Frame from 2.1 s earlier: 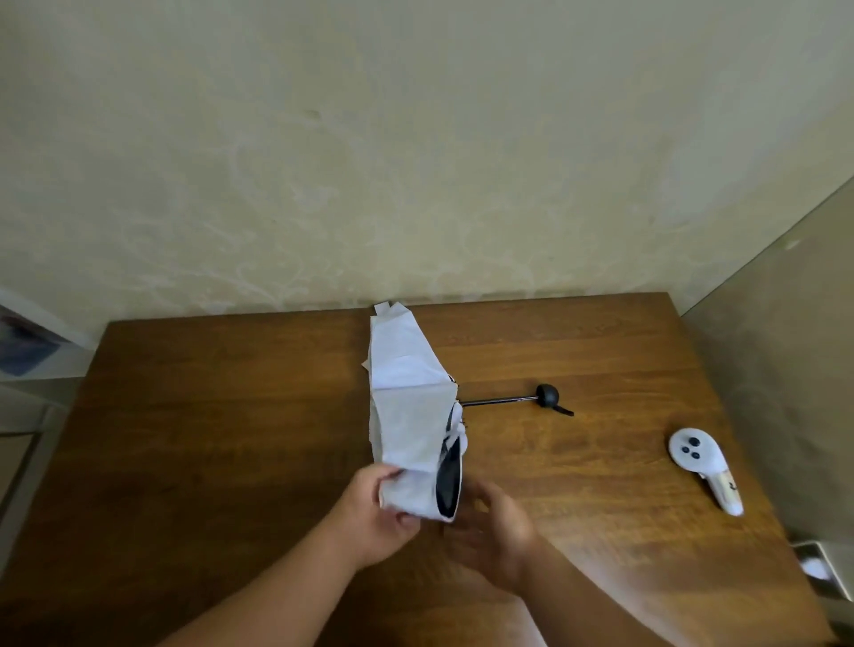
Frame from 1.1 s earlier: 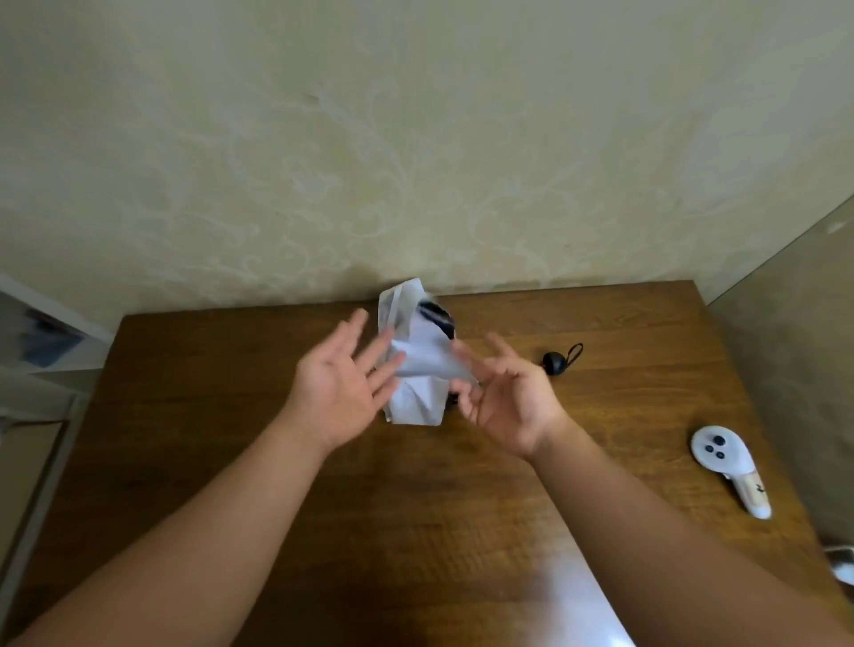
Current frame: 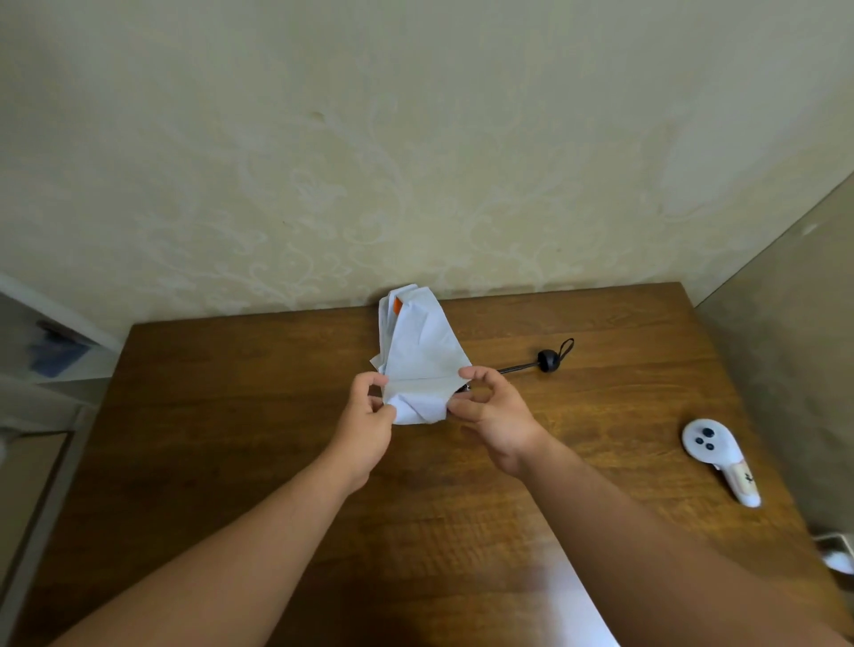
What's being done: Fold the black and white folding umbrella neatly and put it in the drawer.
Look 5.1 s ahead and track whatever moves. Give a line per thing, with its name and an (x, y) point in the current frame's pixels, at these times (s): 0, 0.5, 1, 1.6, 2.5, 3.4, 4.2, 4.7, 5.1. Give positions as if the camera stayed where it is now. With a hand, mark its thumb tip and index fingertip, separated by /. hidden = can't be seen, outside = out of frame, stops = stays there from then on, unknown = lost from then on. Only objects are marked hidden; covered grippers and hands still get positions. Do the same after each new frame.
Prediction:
black and white folding umbrella: (424, 370) (418, 381) (424, 401) (424, 425) (428, 433) (427, 446) stops
left hand: (389, 409)/(386, 377) (384, 407)/(391, 407) (432, 528)/(419, 496) (414, 541)/(412, 539) (429, 541)/(423, 539) (418, 509)/(428, 493) (418, 613)/(436, 549) (381, 464)/(387, 446) (400, 385)/(384, 373)
right hand: (446, 405)/(458, 376) (422, 474)/(415, 427) (435, 522)/(433, 517) (446, 519)/(451, 529) (454, 543)/(460, 566) (468, 518)/(451, 489) (461, 589)/(458, 528) (458, 513)/(448, 502) (441, 405)/(440, 383)

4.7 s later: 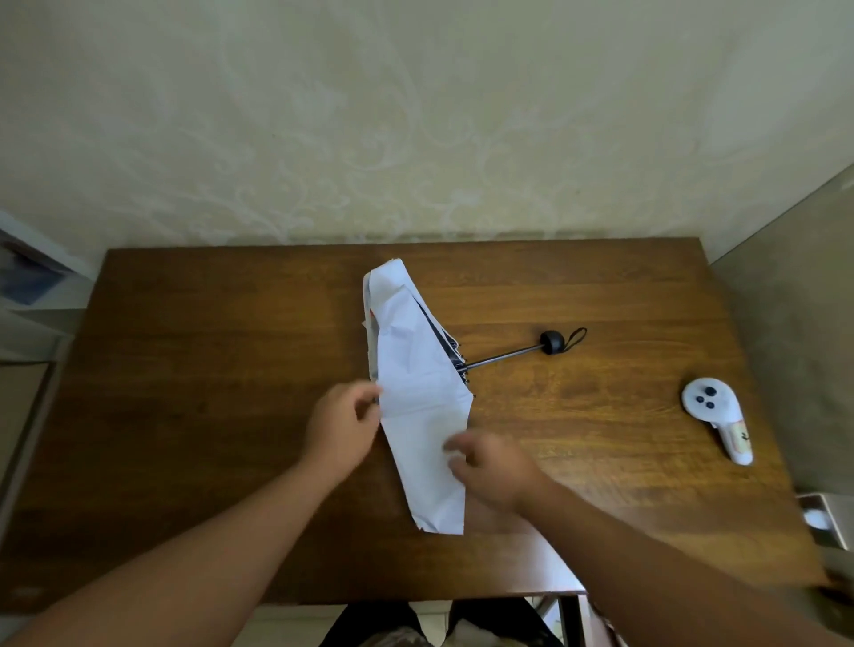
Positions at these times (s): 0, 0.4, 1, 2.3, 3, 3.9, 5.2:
left hand: (376, 406)/(382, 389) (400, 326)/(383, 312) (399, 336)/(366, 304) (395, 343)/(391, 311) (421, 373)/(415, 345) (424, 492)/(433, 489) (399, 551)/(430, 513)
right hand: (453, 457)/(443, 447) (442, 349)/(442, 327) (428, 340)/(430, 306) (437, 342)/(438, 348) (438, 371)/(432, 366) (467, 494)/(459, 485) (482, 551)/(450, 531)

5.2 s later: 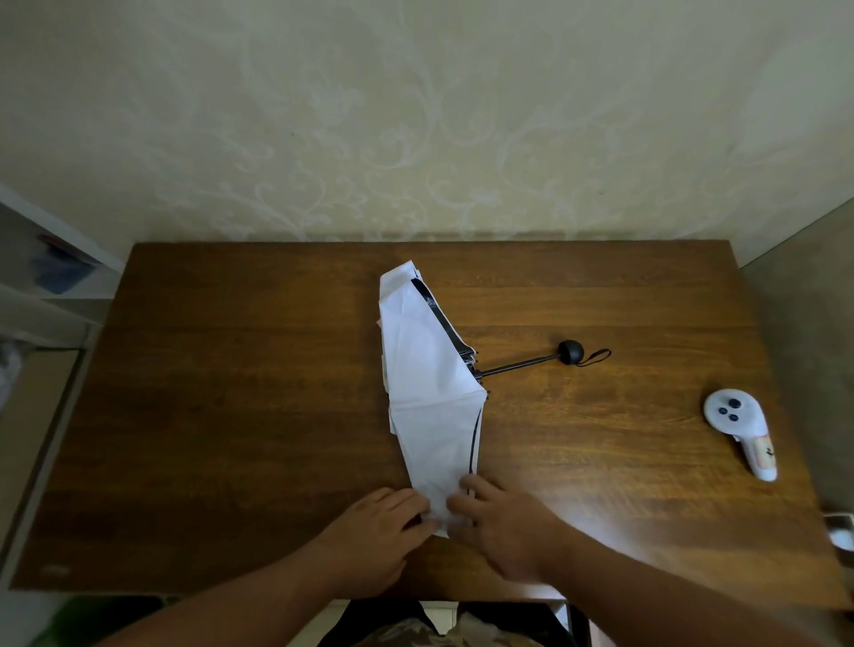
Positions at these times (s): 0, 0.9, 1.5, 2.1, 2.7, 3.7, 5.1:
black and white folding umbrella: (435, 396) (434, 401) (435, 397) (433, 403) (431, 419) stops
left hand: (407, 551)/(439, 515) (428, 478)/(438, 447) (401, 309)/(397, 309) (419, 349)/(425, 357) (404, 371)/(406, 345) (418, 379)/(418, 371) (411, 369)/(409, 346)
right hand: (490, 556)/(458, 534) (484, 471)/(457, 437) (481, 454)/(456, 423) (434, 329)/(442, 329) (446, 367)/(455, 378) (446, 386)/(441, 372) (457, 388)/(464, 385)

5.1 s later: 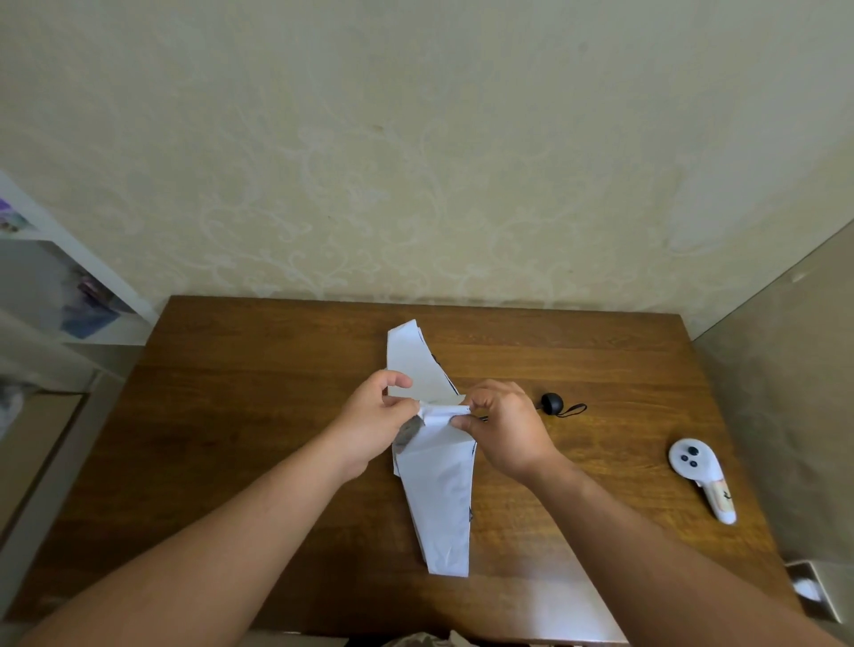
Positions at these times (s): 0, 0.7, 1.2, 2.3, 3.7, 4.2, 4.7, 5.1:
left hand: (418, 401)/(416, 382) (415, 405)/(416, 383) (421, 399)/(418, 376) (426, 435)/(423, 434) (411, 419)/(416, 410) (424, 437)/(426, 423) (419, 433)/(420, 429) (440, 497)/(432, 452)
right hand: (455, 419)/(461, 417) (453, 413)/(456, 417) (450, 415)/(456, 418) (463, 442)/(465, 441) (447, 445)/(458, 414) (453, 439)/(456, 428) (446, 446)/(449, 428) (456, 483)/(444, 472)

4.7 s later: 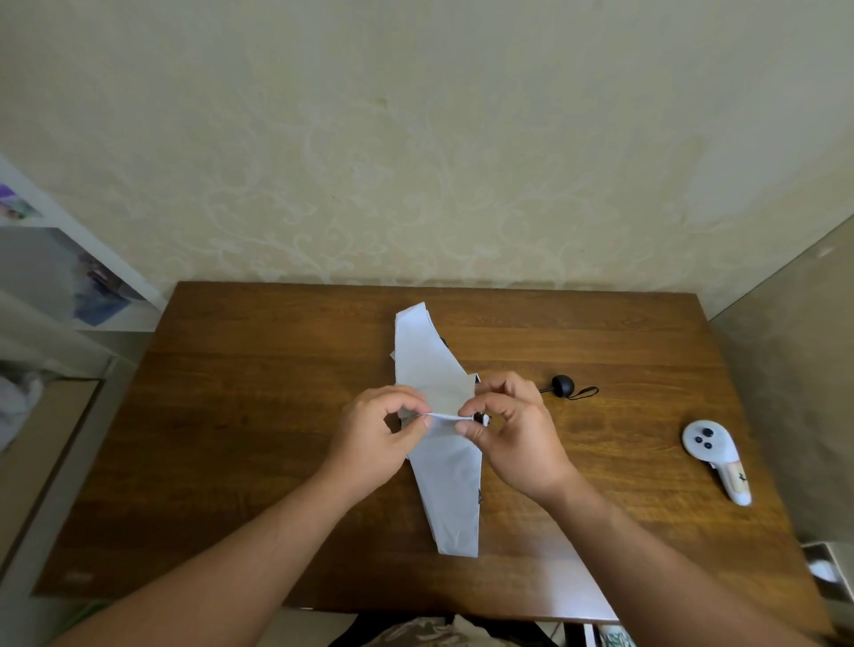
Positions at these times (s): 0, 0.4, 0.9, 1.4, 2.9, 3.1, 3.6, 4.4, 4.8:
left hand: (427, 416)/(429, 412) (449, 479)/(441, 435) (441, 506)/(449, 502) (422, 522)/(451, 509) (434, 529)/(443, 495) (416, 452)/(415, 451) (418, 366)/(405, 335) (430, 371)/(421, 333) (426, 410)/(433, 359)
right hand: (455, 428)/(458, 410) (465, 465)/(453, 454) (478, 510)/(469, 510) (488, 551)/(480, 546) (462, 521)/(451, 468) (460, 522)/(444, 470) (468, 422)/(462, 404) (466, 378)/(474, 353) (443, 370)/(446, 367)

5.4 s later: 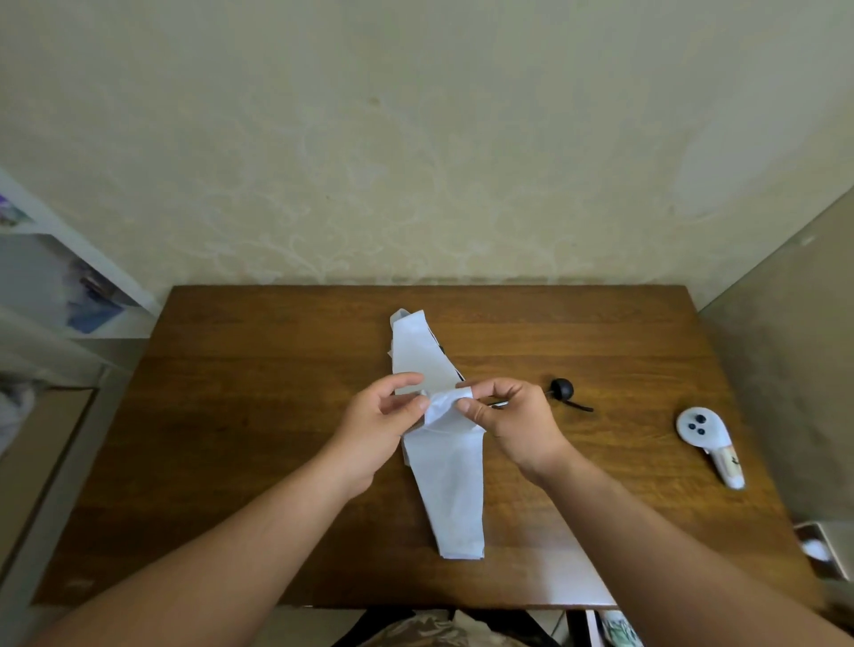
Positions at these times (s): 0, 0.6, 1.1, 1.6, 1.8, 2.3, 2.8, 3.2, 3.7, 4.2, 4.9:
left hand: (427, 395)/(424, 373) (441, 423)/(430, 391) (425, 413)/(431, 404) (431, 447)/(437, 407) (423, 462)/(437, 456) (428, 492)/(450, 487) (441, 526)/(454, 507) (426, 539)/(443, 516) (448, 510)/(450, 505) (420, 346)/(376, 318) (412, 354)/(410, 336)
right hand: (460, 402)/(457, 400) (452, 407)/(455, 408) (449, 444)/(444, 380) (469, 442)/(454, 437) (489, 487)/(451, 444) (484, 531)/(473, 522) (485, 540)/(477, 536) (486, 493)/(482, 487) (483, 502)/(460, 477) (478, 493)/(452, 464) (478, 398)/(470, 396)

